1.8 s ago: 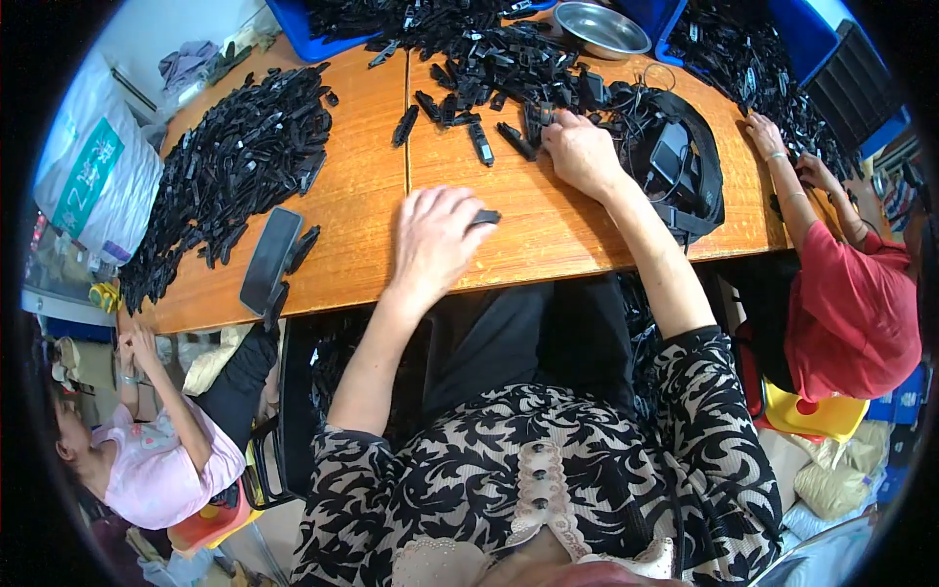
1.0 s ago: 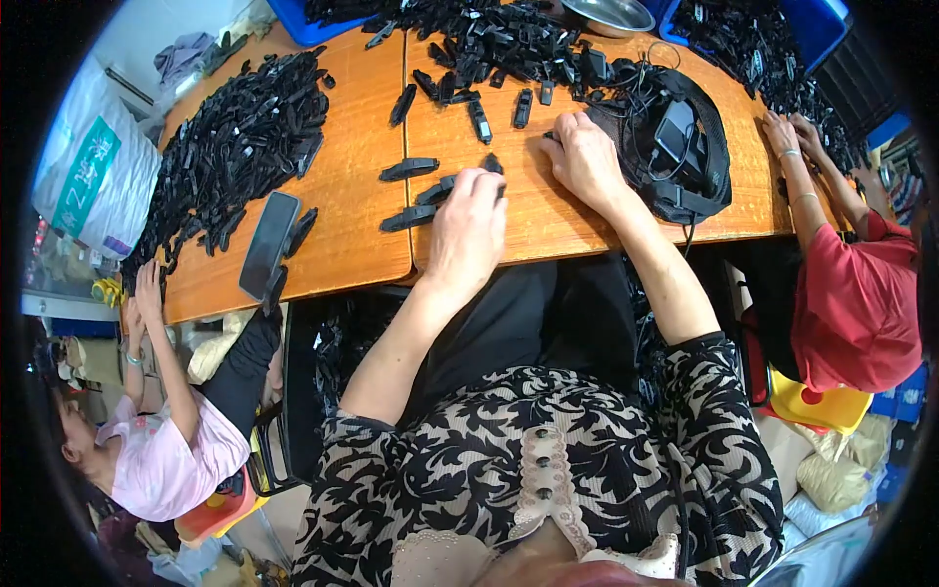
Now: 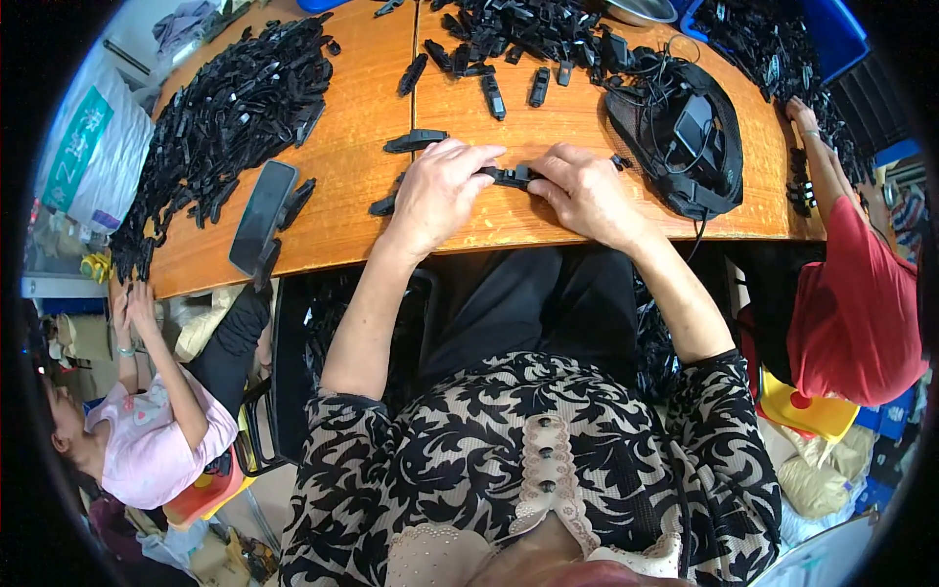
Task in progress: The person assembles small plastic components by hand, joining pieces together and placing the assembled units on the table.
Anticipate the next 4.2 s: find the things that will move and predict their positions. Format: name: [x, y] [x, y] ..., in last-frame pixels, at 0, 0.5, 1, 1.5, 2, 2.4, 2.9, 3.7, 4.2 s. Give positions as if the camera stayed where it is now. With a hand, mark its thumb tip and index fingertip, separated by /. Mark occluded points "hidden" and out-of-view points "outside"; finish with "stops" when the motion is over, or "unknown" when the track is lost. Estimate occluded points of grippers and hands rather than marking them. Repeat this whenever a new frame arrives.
black plastic clip: [415, 141] [415, 141] [415, 141] [415, 141] [415, 141] [395, 149] hidden hidden hidden
black plastic clip: [384, 205] [384, 205] [384, 205] [384, 205] [384, 205] [298, 234] hidden hidden hidden
black plastic clip: [373, 179] [373, 179] [373, 179] [373, 179] [373, 179] [321, 180] hidden hidden hidden
black plastic clip: [502, 176] [471, 174] [472, 173] hidden hidden hidden hidden hidden hidden
black plastic clip: [493, 95] [493, 95] [492, 124] [490, 155] [482, 161] [415, 170] [303, 329] hidden hidden
black plastic clip: [412, 73] [412, 73] [412, 73] [412, 73] [412, 73] [412, 73] [412, 73] [469, 118] [486, 137]
left hand: [484, 178]/[497, 149] [447, 180]/[459, 151] [504, 108]/[497, 84] [471, 163]/[478, 130] [474, 166]/[481, 133] [397, 184]/[399, 165] [301, 337]/[293, 319] [451, 127]/[462, 116] [482, 147]/[484, 128]
right hand: [536, 189]/[535, 172] [515, 124]/[531, 121] [564, 98]/[573, 97] [524, 161]/[524, 141] [497, 169]/[494, 152] [577, 103]/[573, 92] [579, 91]/[579, 87] [615, 107]/[608, 88] [574, 91]/[566, 81]

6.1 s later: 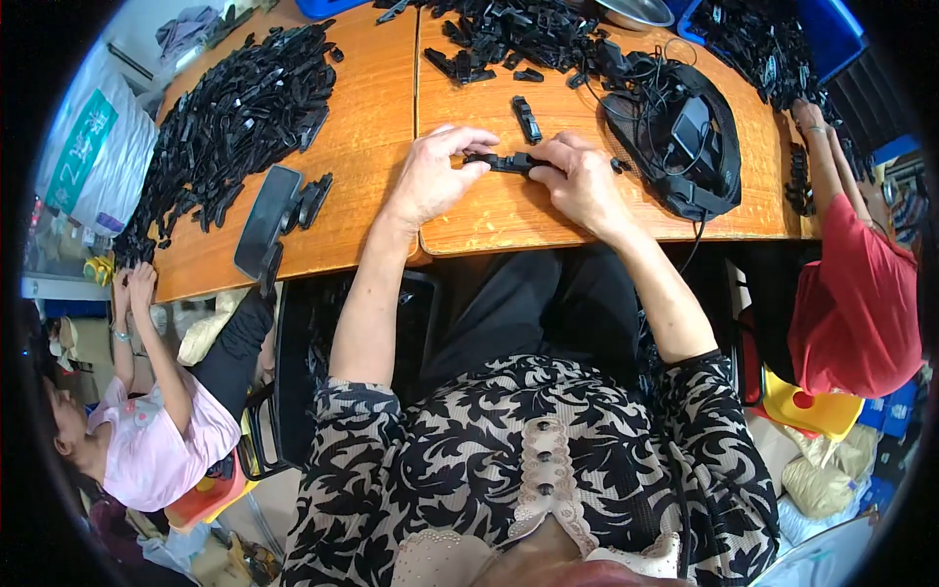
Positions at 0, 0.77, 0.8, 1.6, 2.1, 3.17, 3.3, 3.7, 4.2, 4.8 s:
black plastic clip: [525, 119] [525, 119] [525, 119] [525, 119] [527, 125] [485, 133] [484, 134] [485, 133] [492, 140] [492, 140]
black plastic clip: [491, 161] [490, 165] [485, 164] [479, 169] [490, 181] stops
small black plastic cap: [528, 75] [528, 75] [528, 75] [528, 75] [528, 75] [528, 75] [528, 75] [528, 75] [528, 75] [522, 114]
left hand: [481, 167]/[492, 139] [478, 176]/[485, 147] [479, 176]/[486, 146] [478, 180]/[485, 151] [510, 121]/[532, 105] [475, 143]/[480, 125] [473, 143]/[479, 125] [475, 146]/[480, 128] [482, 149]/[488, 113] [449, 96]/[451, 84]
right hand: [538, 172]/[532, 154] [511, 169]/[510, 156] [506, 171]/[504, 156] [502, 180]/[504, 169] [576, 96]/[575, 94] [539, 137]/[538, 122] [529, 135]/[527, 117] [522, 144]/[519, 126] [511, 111]/[509, 97] [529, 105]/[531, 106]

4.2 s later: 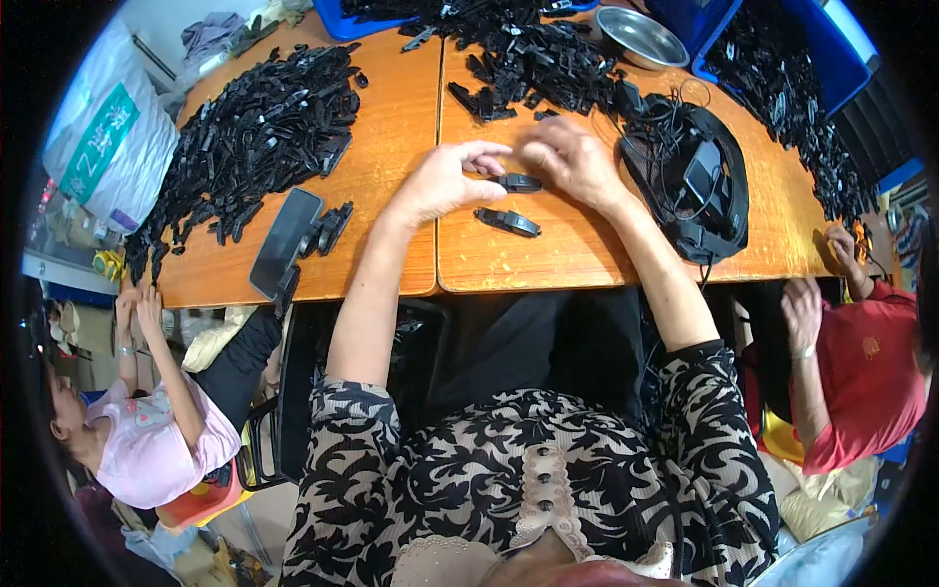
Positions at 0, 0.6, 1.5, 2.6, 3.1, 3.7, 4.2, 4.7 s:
black plastic clip: hidden [478, 133] [494, 150] [510, 168] stops
black plastic clip: hidden [449, 102] [449, 102] [442, 103] [466, 121] [498, 145] [508, 160] [508, 166]
small black plastic cap: [546, 114] [537, 154] [536, 145] hidden hidden hidden hidden hidden
left hand: [498, 188]/[505, 152] [467, 133]/[469, 120] [472, 160]/[489, 137] [446, 115]/[443, 89] [478, 131]/[474, 121] [494, 151]/[503, 127] [494, 158]/[499, 132] [468, 93]/[481, 69]
right hand: [527, 151]/[526, 137] [544, 145]/[547, 145] [534, 153]/[538, 142] [495, 126]/[498, 112] [553, 126]/[555, 129] [533, 148]/[533, 136] [514, 148]/[517, 143] [535, 120]/[546, 115]

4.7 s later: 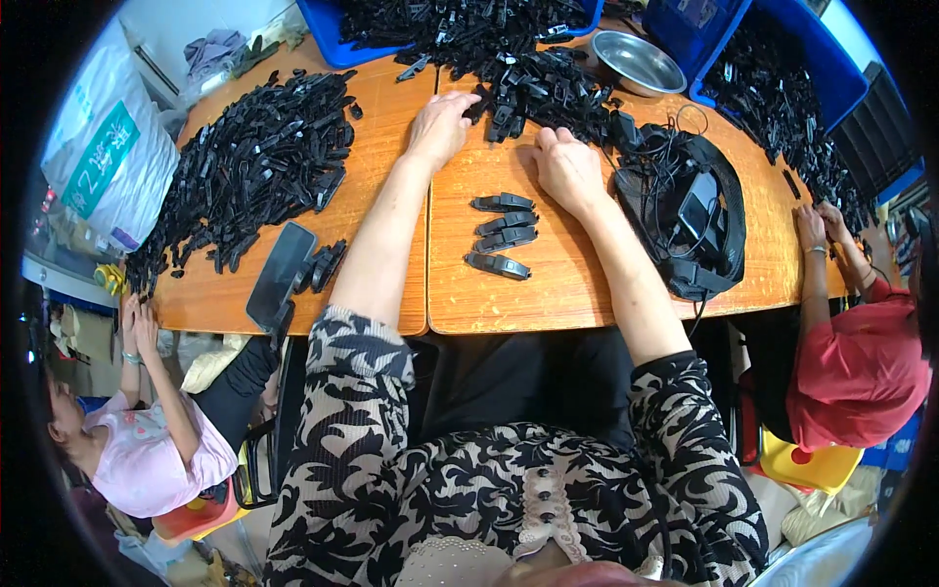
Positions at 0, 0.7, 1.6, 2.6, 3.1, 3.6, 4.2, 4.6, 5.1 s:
black plastic clip: [477, 106] [477, 169] [494, 174] [495, 193] stops
black plastic clip: hidden hidden hidden [492, 99] [489, 140] [483, 135] [505, 163] [508, 175] [517, 185]
left hand: [468, 123]/[482, 98] [472, 151]/[471, 140] [495, 179]/[504, 153] [492, 109]/[489, 80] [468, 151]/[478, 134] [465, 143]/[464, 123] [488, 173]/[494, 158] [496, 180]/[506, 166] [504, 190]/[519, 170]
right hand: [535, 152]/[546, 147] [541, 175]/[551, 159] [526, 175]/[524, 163] [550, 113]/[541, 105] [557, 185]/[566, 182] [559, 194]/[546, 175] [552, 181]/[541, 157] [548, 181]/[560, 175] [555, 196]/[559, 187]

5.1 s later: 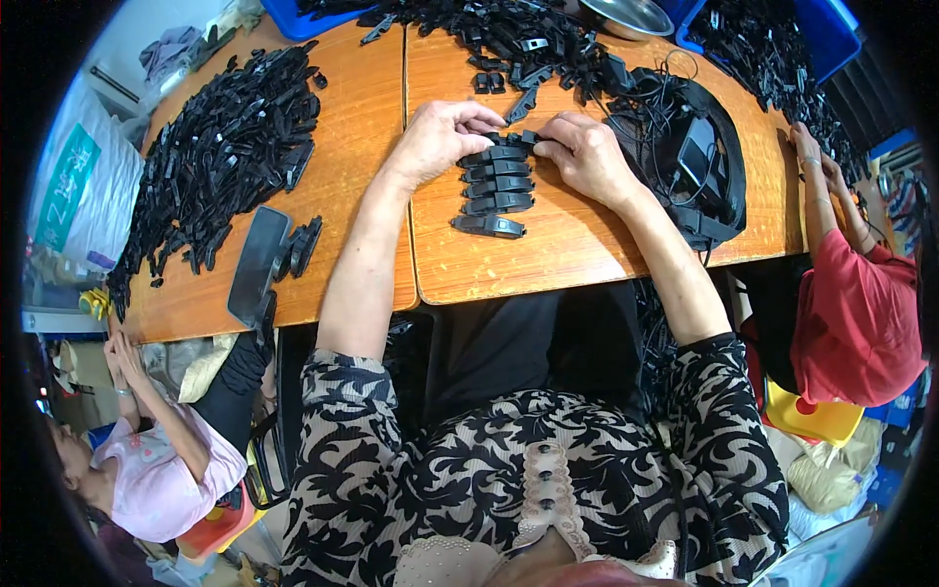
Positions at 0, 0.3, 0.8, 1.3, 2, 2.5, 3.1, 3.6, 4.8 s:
black plastic clip: [522, 104] [522, 104] [522, 104] [522, 104] [518, 107] [471, 149] [480, 159] [482, 205] [482, 205]
left hand: [486, 146]/[499, 123] [492, 143]/[504, 119] [552, 254]/[543, 135] [420, 250]/[401, 215] [510, 119]/[514, 97] [450, 158]/[455, 130] [466, 164]/[471, 133] [446, 123]/[452, 88] [399, 109]/[406, 85]
right hand: [541, 148]/[544, 137] [526, 142]/[531, 134] [542, 124]/[540, 123] [547, 93]/[547, 64] [536, 109]/[546, 99] [545, 125]/[542, 123] [502, 162]/[504, 149] [493, 112]/[488, 88] [510, 143]/[498, 127]

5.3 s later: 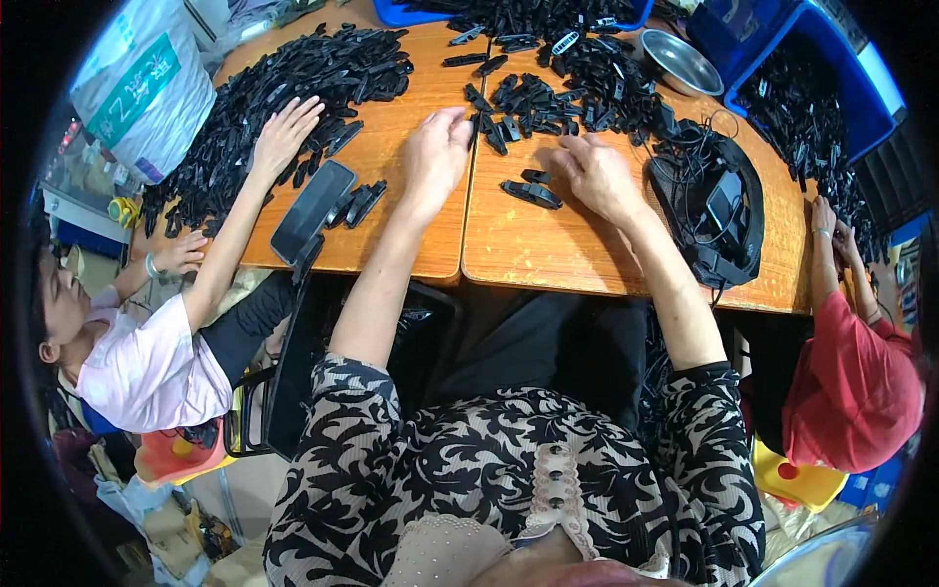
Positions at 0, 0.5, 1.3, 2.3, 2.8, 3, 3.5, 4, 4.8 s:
black plastic clip: [531, 194] [531, 194] [531, 194] [505, 204] [450, 210] hidden hidden hidden hidden
black plastic clip: hidden [502, 157] [545, 176] [482, 181] [426, 200] [404, 208] stops
black plastic clip: hidden [422, 143] [422, 143] [425, 146] [412, 173] [406, 185] stops
black plastic clip: hidden [548, 152] [548, 152] [548, 152] [548, 152] [548, 152] [527, 175] [542, 205] [531, 207]
left hand: [461, 131]/[464, 108] [495, 179]/[497, 168] [532, 177]/[545, 158] [440, 142]/[429, 123] [448, 191]/[441, 178] [506, 157]/[509, 137] [508, 179]/[498, 172] [505, 199]/[528, 184] [522, 216]/[537, 190]
right hand: [562, 163]/[555, 142] [580, 163]/[581, 161] [566, 183]/[573, 169] [505, 158]/[514, 175] [584, 127]/[585, 124] [580, 137]/[588, 135] [574, 188]/[586, 181] [581, 215]/[586, 212] [541, 219]/[548, 207]

